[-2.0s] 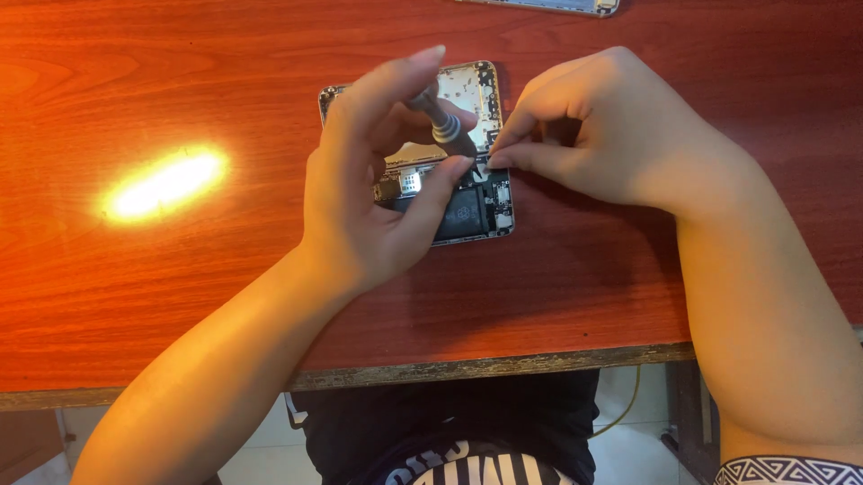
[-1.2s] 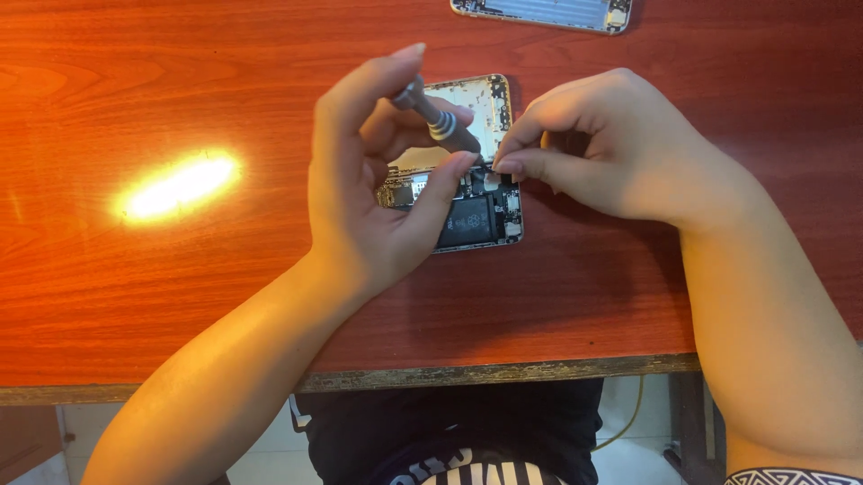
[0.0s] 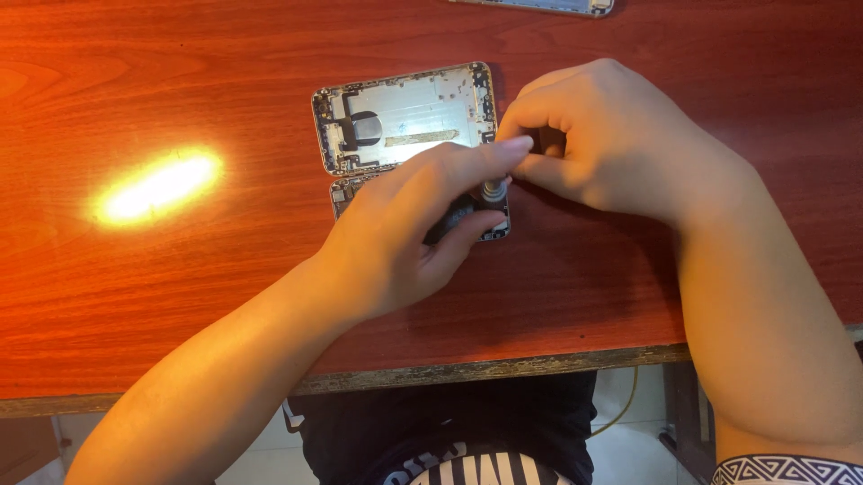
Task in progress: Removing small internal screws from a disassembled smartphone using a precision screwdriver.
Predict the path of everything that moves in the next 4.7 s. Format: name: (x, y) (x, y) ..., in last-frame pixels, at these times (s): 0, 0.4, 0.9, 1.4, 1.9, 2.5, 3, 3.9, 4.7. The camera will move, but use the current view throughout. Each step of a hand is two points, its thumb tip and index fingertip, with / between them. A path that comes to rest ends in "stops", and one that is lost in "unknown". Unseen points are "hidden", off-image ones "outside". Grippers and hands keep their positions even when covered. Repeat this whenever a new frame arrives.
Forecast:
silver precision screwdriver: (494, 190) (496, 195) (498, 194) (508, 225) (504, 223) (465, 173) (431, 130) (471, 175) hidden
left hand: (492, 213)/(515, 152) (494, 206)/(520, 156) (497, 205)/(524, 154) (443, 231)/(551, 234) (446, 239)/(547, 234) (489, 204)/(543, 181) (456, 157)/(400, 60) (490, 199)/(480, 124) (486, 220)/(548, 215)
right hand: (516, 162)/(517, 170) (513, 164)/(517, 173) (515, 164)/(513, 172) (513, 172)/(513, 180) (534, 167)/(516, 181) (513, 168)/(510, 174) (483, 172)/(500, 169) (490, 164)/(507, 164) (514, 176)/(517, 183)

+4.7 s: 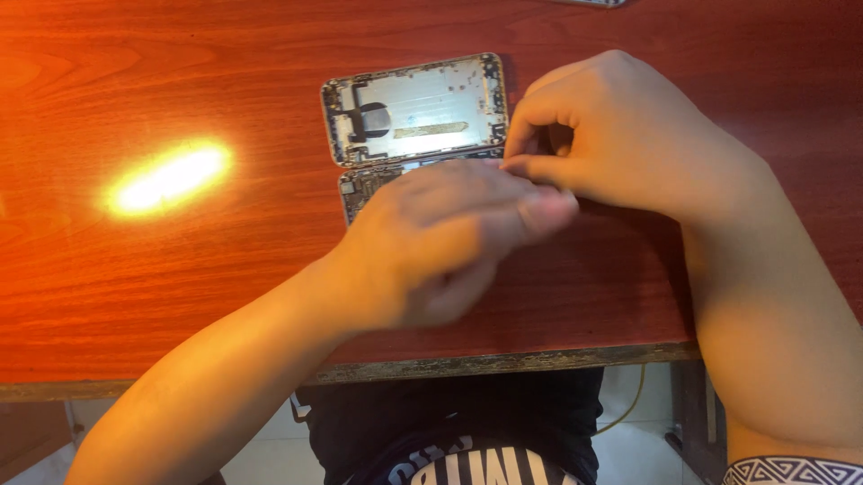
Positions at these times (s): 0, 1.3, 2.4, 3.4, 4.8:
silver precision screwdriver: hidden hidden (426, 115) (434, 124) (500, 192)
left hand: (495, 212)/(559, 207) (495, 214)/(561, 209) (460, 146)/(385, 41) (464, 152)/(400, 63) (502, 221)/(523, 154)
right hand: (524, 169)/(527, 176) (515, 166)/(522, 184) (500, 156)/(511, 151) (488, 179)/(503, 173) (530, 162)/(528, 168)

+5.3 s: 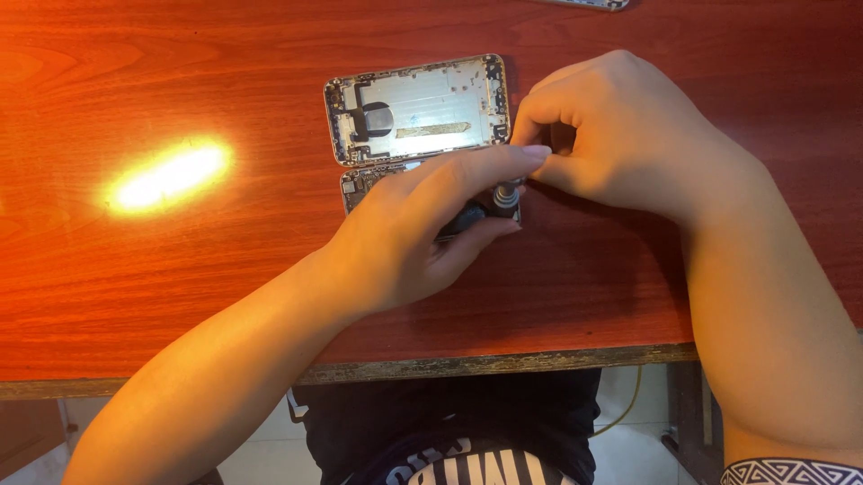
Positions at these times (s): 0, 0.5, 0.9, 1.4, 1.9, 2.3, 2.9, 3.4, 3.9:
silver precision screwdriver: (506, 197) (516, 234) (513, 239) (519, 241) (518, 231) (509, 215) (497, 193) (504, 196) (432, 120)
left hand: (509, 220)/(530, 160) (461, 232)/(562, 247) (466, 241)/(551, 259) (464, 251)/(566, 263) (486, 216)/(574, 241) (500, 218)/(555, 195) (492, 219)/(522, 154) (496, 223)/(527, 160) (464, 163)/(402, 50)
right hand: (536, 164)/(529, 175) (510, 173)/(529, 175) (507, 172)/(533, 172) (514, 169)/(537, 177) (539, 169)/(534, 180) (510, 167)/(529, 175) (524, 164)/(532, 168) (530, 164)/(533, 176) (495, 159)/(507, 154)

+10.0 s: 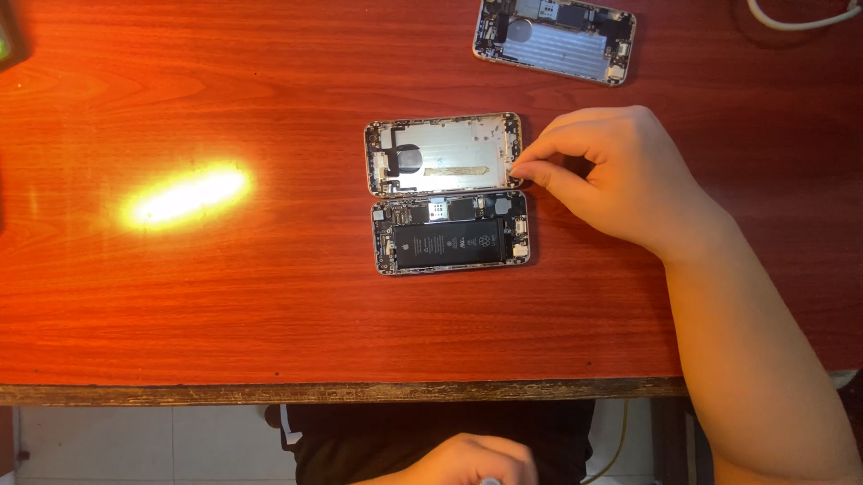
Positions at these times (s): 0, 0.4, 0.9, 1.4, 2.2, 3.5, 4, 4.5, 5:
silver precision screwdriver: (489, 481) (447, 481) (399, 482) (328, 16) (304, 26) (437, 102) (433, 95) (428, 75) (427, 72)
left hand: outside (395, 408)/(369, 418) (413, 476)/outside (343, 11)/outside (345, 20)/(330, 56) (450, 124)/(451, 44) (445, 117)/(441, 31) (435, 97)/(416, 10) (441, 99)/(414, 15)
right hand: (514, 171)/(517, 173) (497, 179)/(505, 174) (463, 157)/(477, 163) (438, 160)/(451, 158) (468, 102)/(477, 115) (458, 168)/(467, 160) (457, 155)/(462, 154) (446, 149)/(460, 153) (449, 147)/(461, 150)

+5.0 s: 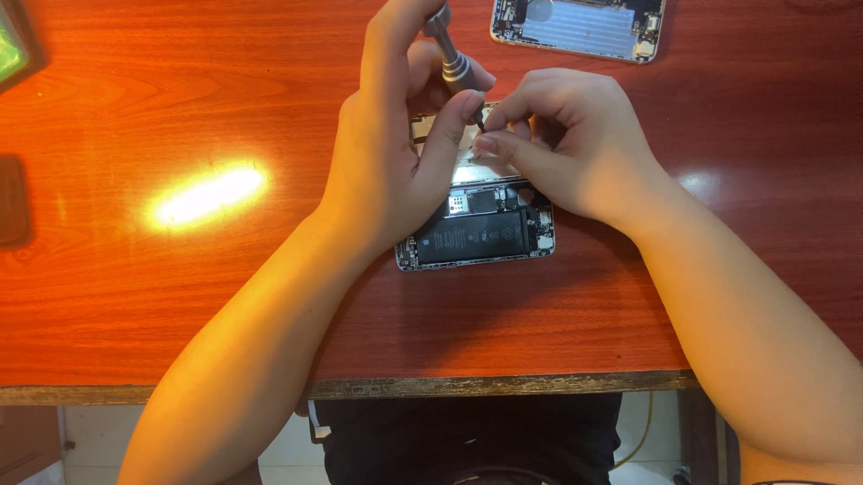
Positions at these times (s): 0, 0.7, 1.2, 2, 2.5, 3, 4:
silver precision screwdriver: (456, 67) (496, 113) (524, 141) (551, 149) (554, 150) (565, 172) hidden
left hand: (470, 95)/(443, 7) (511, 140)/(497, 48) (526, 174)/(540, 82) (558, 182)/(567, 91) (560, 181)/(574, 95) (561, 195)/(603, 127) (572, 176)/(631, 197)
right hand: (476, 143)/(489, 145) (532, 171)/(596, 187) (532, 187)/(600, 192) (557, 181)/(606, 192) (558, 181)/(609, 190) (579, 176)/(602, 182) (616, 187)/(630, 180)

